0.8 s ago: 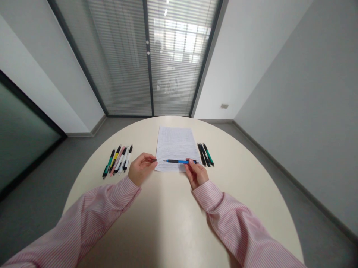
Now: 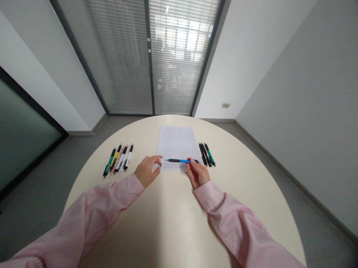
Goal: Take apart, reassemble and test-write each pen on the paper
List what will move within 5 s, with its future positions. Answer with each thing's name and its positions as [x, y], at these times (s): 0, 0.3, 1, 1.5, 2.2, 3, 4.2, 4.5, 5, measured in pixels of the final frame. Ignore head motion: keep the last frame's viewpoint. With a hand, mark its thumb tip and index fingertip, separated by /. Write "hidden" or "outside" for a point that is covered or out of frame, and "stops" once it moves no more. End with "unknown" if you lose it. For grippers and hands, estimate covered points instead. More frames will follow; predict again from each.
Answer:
blue pen with black grip: [183, 162] [183, 161] [186, 163] [190, 165] [195, 165] [197, 164] [200, 161] [198, 161] [195, 161]
thin ink refill: hidden hidden hidden [170, 168] [172, 166] [178, 162] [166, 156] [167, 163] [171, 166]
left hand: [158, 166]/[163, 158] [161, 166]/[161, 154] [165, 169]/[166, 169] [164, 169]/[164, 170] [161, 168]/[162, 168] [163, 169]/[162, 172] [157, 162]/[155, 163] [161, 168]/[163, 168] [168, 178]/[171, 179]
right hand: [191, 160]/[192, 161] [191, 159]/[191, 161] [183, 166]/[182, 163] [187, 166]/[187, 162] [189, 164]/[188, 162] [190, 162]/[190, 160] [196, 156]/[194, 158] [198, 156]/[194, 157] [196, 158]/[194, 156]

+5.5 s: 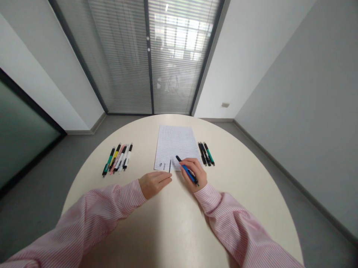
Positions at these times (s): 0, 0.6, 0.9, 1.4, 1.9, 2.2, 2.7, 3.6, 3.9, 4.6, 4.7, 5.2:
blue pen with black grip: [187, 170] [179, 172] [179, 172] [178, 171] [178, 170] [178, 170] [182, 164] [180, 167] [178, 173] stops
thin ink refill: [170, 167] [171, 168] [171, 169] [171, 169] [171, 169] [171, 169] [170, 168] [158, 156] [151, 154] [161, 161] stops
left hand: [168, 182]/[172, 180] [169, 183]/[174, 182] [171, 186]/[177, 184] [163, 202]/[159, 203] [163, 200]/[158, 203] [165, 200]/[159, 203] [170, 182]/[176, 179] [152, 156]/[151, 153] [143, 150]/[142, 151] [160, 161]/[160, 158] [164, 165]/[164, 162] [162, 162]/[163, 162]
right hand: [184, 170]/[180, 163] [181, 172]/[172, 164] [184, 171]/[177, 163] [167, 210]/[172, 212] [179, 173]/[179, 178] [174, 175]/[177, 169] [180, 170]/[184, 158] [181, 171]/[178, 169] [178, 176]/[176, 173] [177, 177]/[174, 176] stops

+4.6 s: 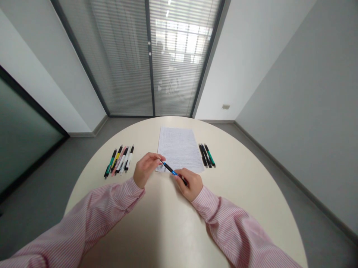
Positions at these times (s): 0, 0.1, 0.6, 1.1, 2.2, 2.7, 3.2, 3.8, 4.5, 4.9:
small pen spring: [165, 169] [165, 169] [165, 169] hidden hidden [161, 161] [162, 163] hidden hidden hidden
left hand: [160, 160]/[160, 158] [163, 164]/[164, 162] [161, 161]/[162, 161] [163, 164]/[163, 163] [163, 163]/[161, 158] [159, 159]/[159, 155] [162, 161]/[161, 158] [161, 163]/[160, 161] [161, 163]/[163, 161] [162, 167]/[163, 166]

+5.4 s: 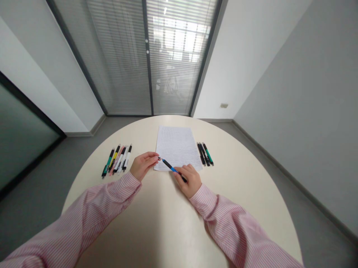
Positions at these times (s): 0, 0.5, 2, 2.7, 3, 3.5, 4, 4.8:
blue pen with black grip: [175, 170] [176, 167] [176, 169] [175, 166] [175, 165] [190, 155] [196, 160] [181, 159]
left hand: [158, 158]/[158, 155] [161, 160]/[159, 159] [162, 163]/[160, 160] [160, 161]/[158, 157] [160, 160]/[158, 157] [163, 164]/[162, 160] [156, 156]/[155, 157] [156, 161]/[156, 159]
right hand: [175, 173]/[172, 171] [179, 169]/[178, 166] [177, 172]/[178, 164] [178, 169]/[179, 168] [179, 170]/[180, 168] [198, 146]/[196, 148] [209, 145]/[205, 158] [186, 148]/[175, 154]

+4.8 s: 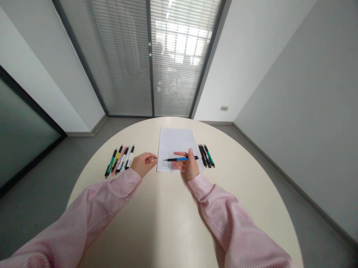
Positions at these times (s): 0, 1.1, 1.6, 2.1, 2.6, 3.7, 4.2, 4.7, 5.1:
blue pen with black grip: [182, 159] [172, 163] [172, 162] [172, 161] [182, 159] [203, 156] [215, 155] [210, 154] [211, 154]
right hand: [187, 149]/[176, 154] [161, 165]/[166, 169] [161, 164]/[167, 169] [162, 164]/[167, 169] [182, 148]/[171, 152] [214, 144]/[205, 148] [217, 159]/[217, 158] [214, 159]/[212, 156] [172, 183]/[168, 181]

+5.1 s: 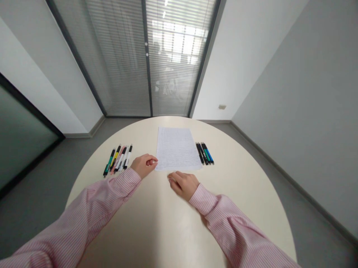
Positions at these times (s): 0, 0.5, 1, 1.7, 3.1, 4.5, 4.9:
white pen with black grip: [128, 157] [130, 157] [147, 158] [176, 160] stops
left hand: [156, 162]/[156, 161] [135, 152]/[129, 154] unknown
right hand: [171, 182]/[167, 180] [174, 181]/[170, 179] [174, 179]/[171, 178] [190, 161]/[189, 162] stops

